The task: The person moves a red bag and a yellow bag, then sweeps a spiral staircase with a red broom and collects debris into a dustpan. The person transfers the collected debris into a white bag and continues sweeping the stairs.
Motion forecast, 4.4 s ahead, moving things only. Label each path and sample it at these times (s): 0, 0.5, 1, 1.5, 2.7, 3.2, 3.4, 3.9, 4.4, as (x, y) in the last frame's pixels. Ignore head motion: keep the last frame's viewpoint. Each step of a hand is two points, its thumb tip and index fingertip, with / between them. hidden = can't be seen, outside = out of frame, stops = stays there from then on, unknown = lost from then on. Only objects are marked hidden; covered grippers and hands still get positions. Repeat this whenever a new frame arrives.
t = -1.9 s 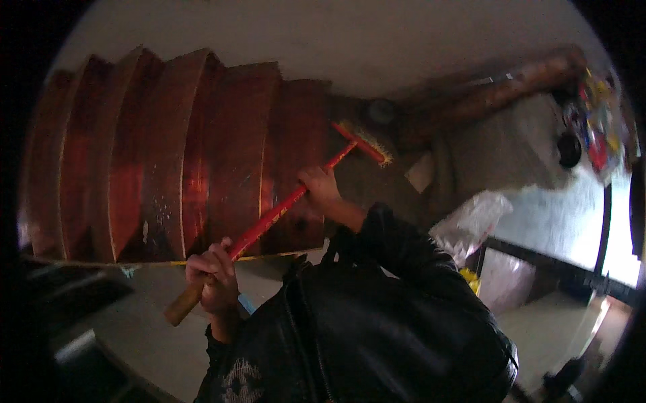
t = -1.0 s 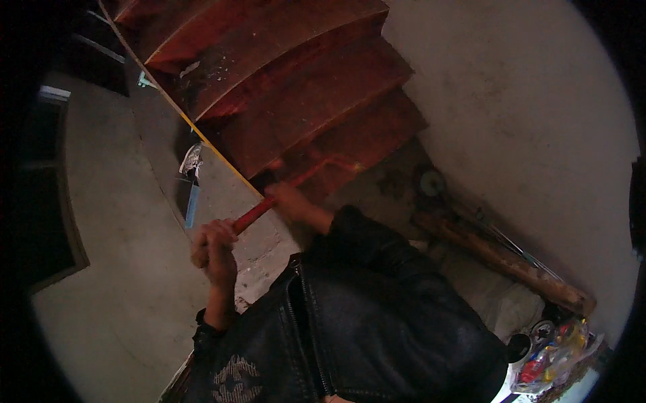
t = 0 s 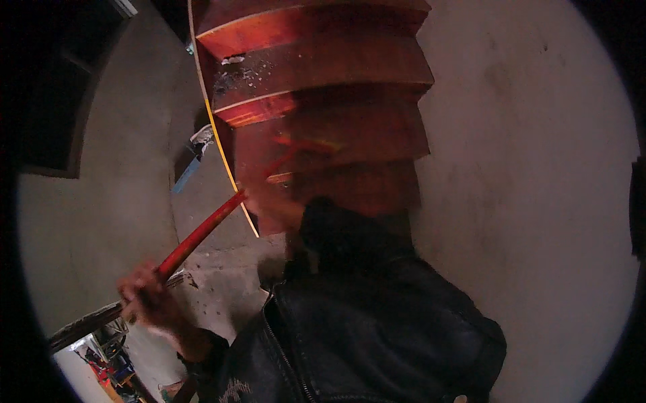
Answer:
red broom: (230, 206) (274, 224) (199, 247) (270, 123) (207, 148) (203, 166) (204, 148) (205, 154) (185, 218)
left hand: (127, 294)/(141, 289) (206, 285)/(208, 279) (123, 369)/(115, 363) (168, 216)/(177, 208) (190, 255)/(184, 255) (192, 280)/(191, 287) (200, 219)/(195, 218) (213, 226)/(201, 218) outside
right hand: (244, 199)/(243, 193) (310, 201)/(305, 188) (221, 217)/(223, 213) (290, 94)/(291, 89) (221, 122)/(223, 119) (224, 134)/(221, 130) (211, 126)/(210, 125) (209, 131)/(211, 130) (207, 170)/(203, 162)

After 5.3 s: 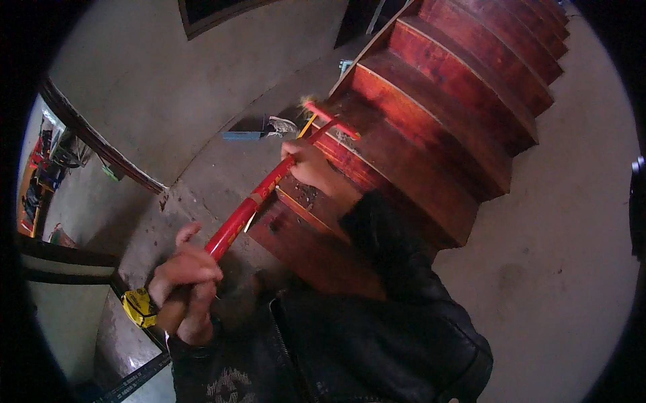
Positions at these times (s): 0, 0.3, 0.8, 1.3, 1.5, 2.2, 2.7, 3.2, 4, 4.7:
red broom: (273, 179) (325, 186) (304, 151) (298, 162) (307, 174) (243, 196) (249, 186) (276, 200) (237, 218) (284, 224)
left hand: (209, 282)/(206, 271) (252, 208)/(256, 202) (249, 209)/(250, 198) (226, 212)/(222, 206) (256, 232)/(257, 223) (105, 315)/(119, 309) (115, 294)/(113, 281) (146, 259)/(150, 241) (74, 289)/(80, 272) (230, 264)/(239, 258)
right hand: (286, 161)/(288, 158) (354, 176)/(358, 167) (323, 134)/(326, 134) (319, 145)/(321, 144) (315, 160)/(319, 158) (258, 186)/(258, 181) (259, 180)/(261, 175) (293, 198)/(296, 190) (250, 216)/(253, 211) (296, 207)/(297, 205)

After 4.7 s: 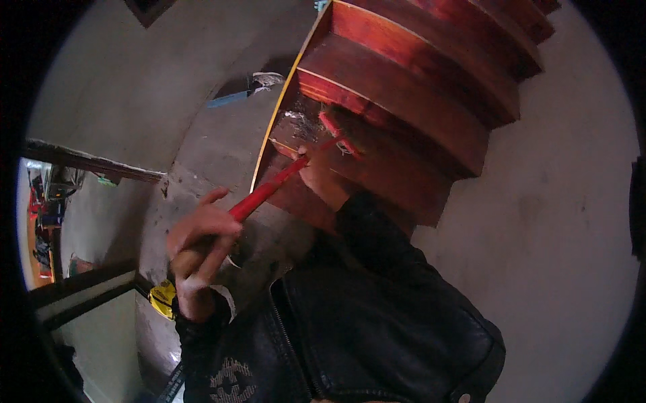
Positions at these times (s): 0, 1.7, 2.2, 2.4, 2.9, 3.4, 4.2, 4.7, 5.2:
red broom: (285, 175) (267, 222) (233, 248) (332, 226) (293, 185) (346, 177) (226, 225) (224, 241) (235, 256)
left hand: (227, 235)/(234, 227) (223, 311)/(222, 307) (164, 352)/(160, 334) (268, 261)/(271, 252) (213, 272)/(218, 262) (284, 177)/(288, 179) (160, 333)/(161, 328) (175, 327)/(177, 327) (170, 317)/(176, 316)
right hand: (297, 154)/(298, 153) (283, 187)/(286, 187) (260, 209)/(262, 202) (365, 202)/(366, 202) (312, 167)/(316, 158) (361, 168)/(364, 169) (237, 207)/(244, 205) (236, 211)/(244, 210) (263, 224)/(267, 218)

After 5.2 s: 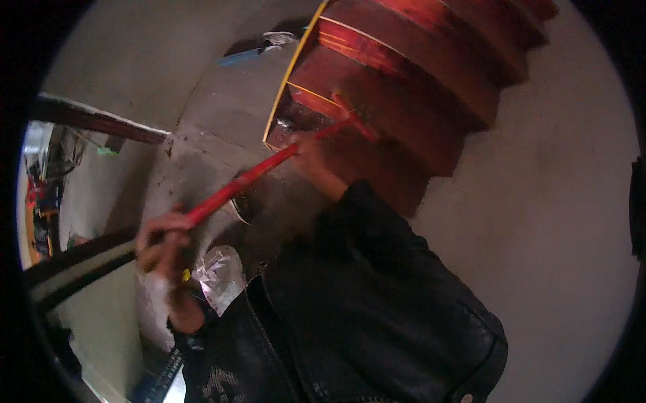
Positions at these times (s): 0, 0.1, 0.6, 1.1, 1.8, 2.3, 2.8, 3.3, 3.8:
red broom: (262, 168) (256, 181) (384, 190) (278, 152) (264, 177) (282, 183) (217, 231) (221, 229) (249, 201)
left hand: (175, 232)/(184, 232) (125, 254)/(127, 240) (368, 197)/(371, 191) (251, 178)/(248, 174) (251, 220)/(249, 218) (260, 227)/(255, 222) (187, 287)/(184, 287) (201, 268)/(199, 264) (230, 241)/(226, 232)
right hand: (288, 149)/(292, 143) (281, 174)/(281, 162) (384, 186)/(386, 187) (275, 150)/(283, 148) (267, 174)/(272, 170) (290, 170)/(297, 166) (232, 210)/(241, 207) (229, 219)/(236, 215) (258, 185)/(263, 184)

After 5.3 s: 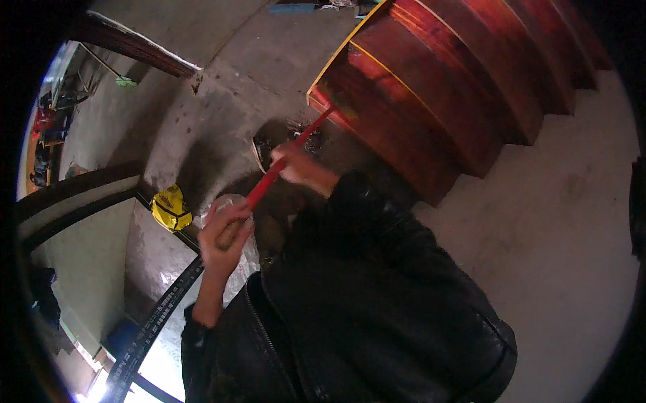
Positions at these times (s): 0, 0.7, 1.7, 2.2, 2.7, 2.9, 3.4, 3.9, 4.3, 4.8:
red broom: (275, 171) (324, 185) (269, 170) (250, 161) (287, 148) (305, 155) (324, 188) (327, 186) (309, 141) (309, 106)
left hand: (248, 225)/(247, 215) (292, 205)/(292, 197) (261, 235)/(244, 210) (268, 255)/(265, 249) (337, 227)/(331, 226) (360, 218)/(353, 218) (401, 225)/(394, 226) (406, 229)/(399, 230) (399, 239)/(392, 239) (386, 235)/(378, 235)
right hand: (275, 166)/(280, 165) (330, 178)/(337, 179) (289, 179)/(292, 183) (286, 151)/(287, 155) (353, 109)/(342, 109) (356, 92)/(339, 96) (327, 145)/(321, 158) (342, 122)/(330, 138) (323, 91)/(313, 104) (310, 63)/(306, 76)

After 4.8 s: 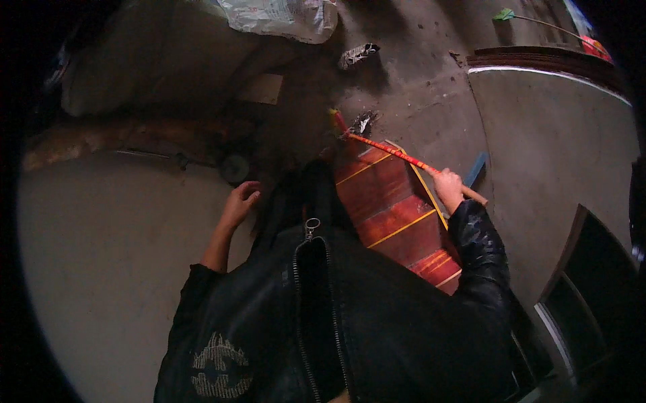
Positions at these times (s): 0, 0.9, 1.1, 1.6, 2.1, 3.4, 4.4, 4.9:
red broom: (402, 155) (419, 134) (415, 125) (444, 132) (344, 152) (447, 112) (480, 102) (470, 82)
left hand: (259, 193)/(258, 183) (276, 172)/(274, 161) (287, 165)/(285, 154) (295, 108)/(299, 100) (308, 21)/(312, 20) (451, 37)/(452, 41) (482, 12)/(482, 17) (484, 16)/(483, 20)
right hand: (440, 177)/(430, 167) (455, 172)/(449, 163) (451, 172)/(447, 161) (452, 181)/(453, 170) (320, 217)/(318, 213) (438, 111)/(435, 105) (461, 98)/(460, 103) (446, 81)/(449, 86)

